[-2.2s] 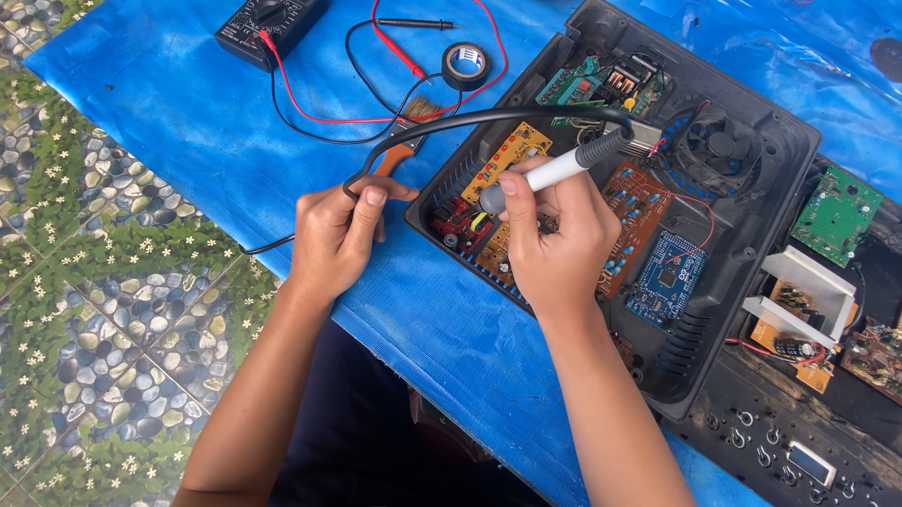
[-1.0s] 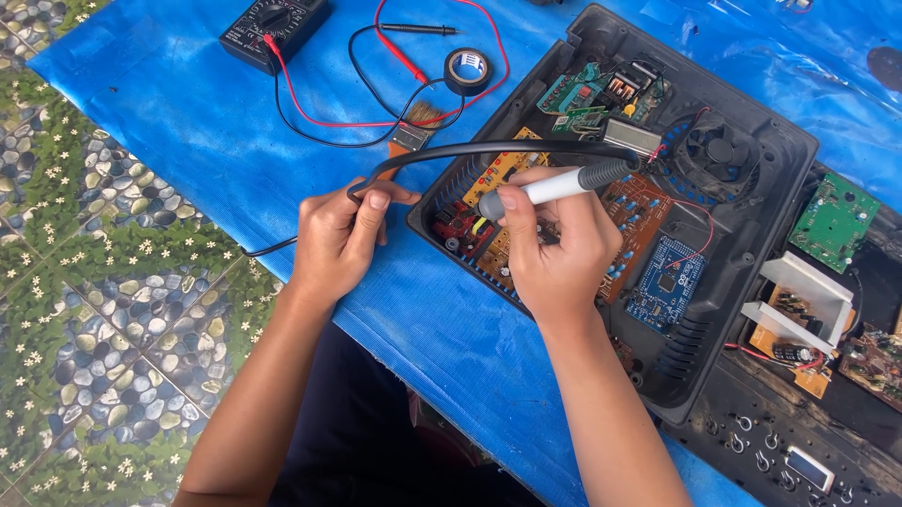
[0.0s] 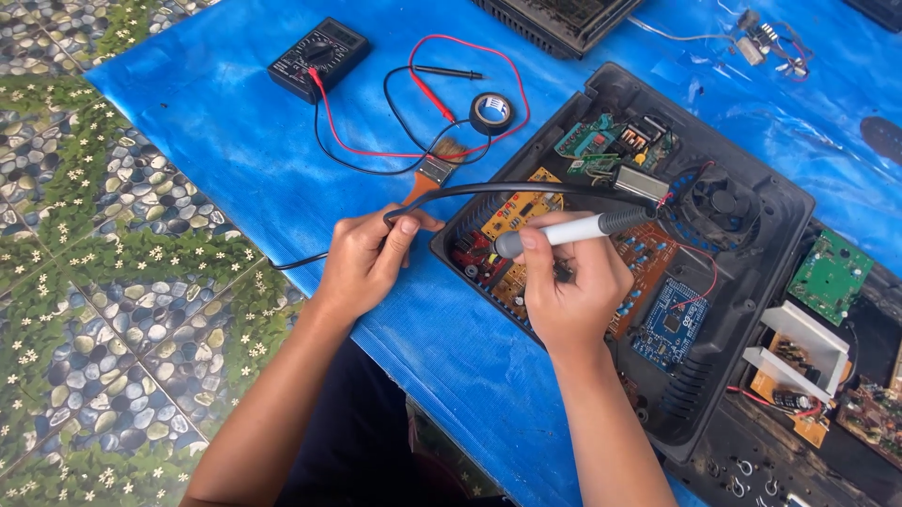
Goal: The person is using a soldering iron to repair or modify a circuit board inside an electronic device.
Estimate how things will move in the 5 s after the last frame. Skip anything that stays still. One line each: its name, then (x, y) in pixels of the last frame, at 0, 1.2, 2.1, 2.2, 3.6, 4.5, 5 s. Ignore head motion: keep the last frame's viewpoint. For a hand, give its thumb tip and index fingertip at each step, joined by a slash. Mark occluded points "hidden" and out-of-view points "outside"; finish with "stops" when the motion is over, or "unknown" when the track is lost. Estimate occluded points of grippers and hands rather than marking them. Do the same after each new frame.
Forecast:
right hand: (530, 225)/(528, 223) (526, 225)/(524, 222) (544, 219)/(538, 216) (538, 215)/(534, 213) stops

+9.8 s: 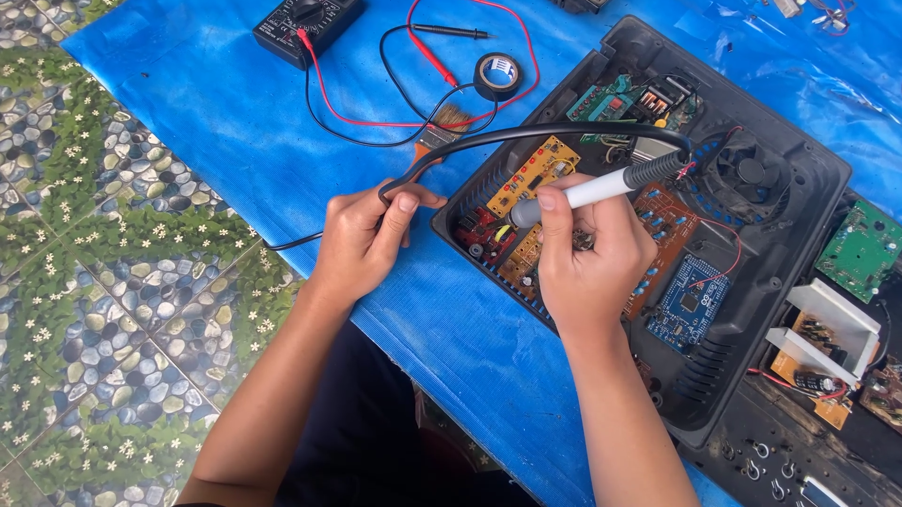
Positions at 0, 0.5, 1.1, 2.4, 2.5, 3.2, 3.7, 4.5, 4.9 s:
white and grey soldering iron with black cord: (595, 190) (593, 189) (626, 181) (596, 191) (590, 190) stops
right hand: (552, 185)/(550, 183) (547, 184)/(550, 180) (584, 177)/(579, 177) (555, 183)/(552, 181) (549, 184)/(548, 182) stops

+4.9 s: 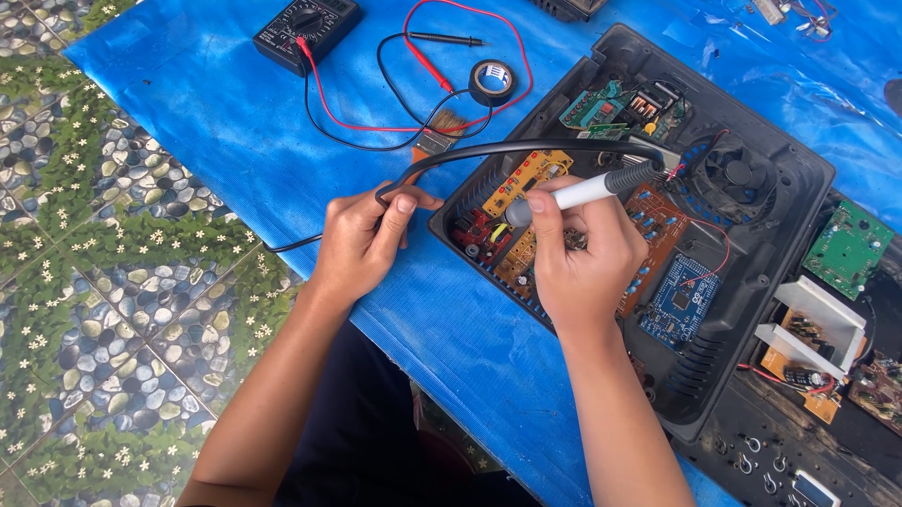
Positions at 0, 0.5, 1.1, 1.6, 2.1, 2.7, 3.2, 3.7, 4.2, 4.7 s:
white and grey soldering iron with black cord: (581, 193) (582, 192) (580, 194) (580, 193) (806, 122) (830, 139) (815, 167) (734, 179) stops
left hand: (402, 194)/(423, 205) (402, 193)/(424, 205) (404, 191)/(425, 203) (410, 195)/(426, 200) (407, 228)/(365, 211) (579, 220)/(598, 170) (590, 157)/(583, 154) (582, 192)/(585, 192) (581, 192)/(584, 195) (579, 204)/(592, 182)
right hand: (539, 188)/(540, 181) (540, 189)/(541, 183) (538, 188)/(537, 182) (537, 181)/(539, 174) (727, 134)/(757, 123) (765, 141)/(777, 126) (763, 152)/(771, 146) (706, 166)/(692, 167) stops

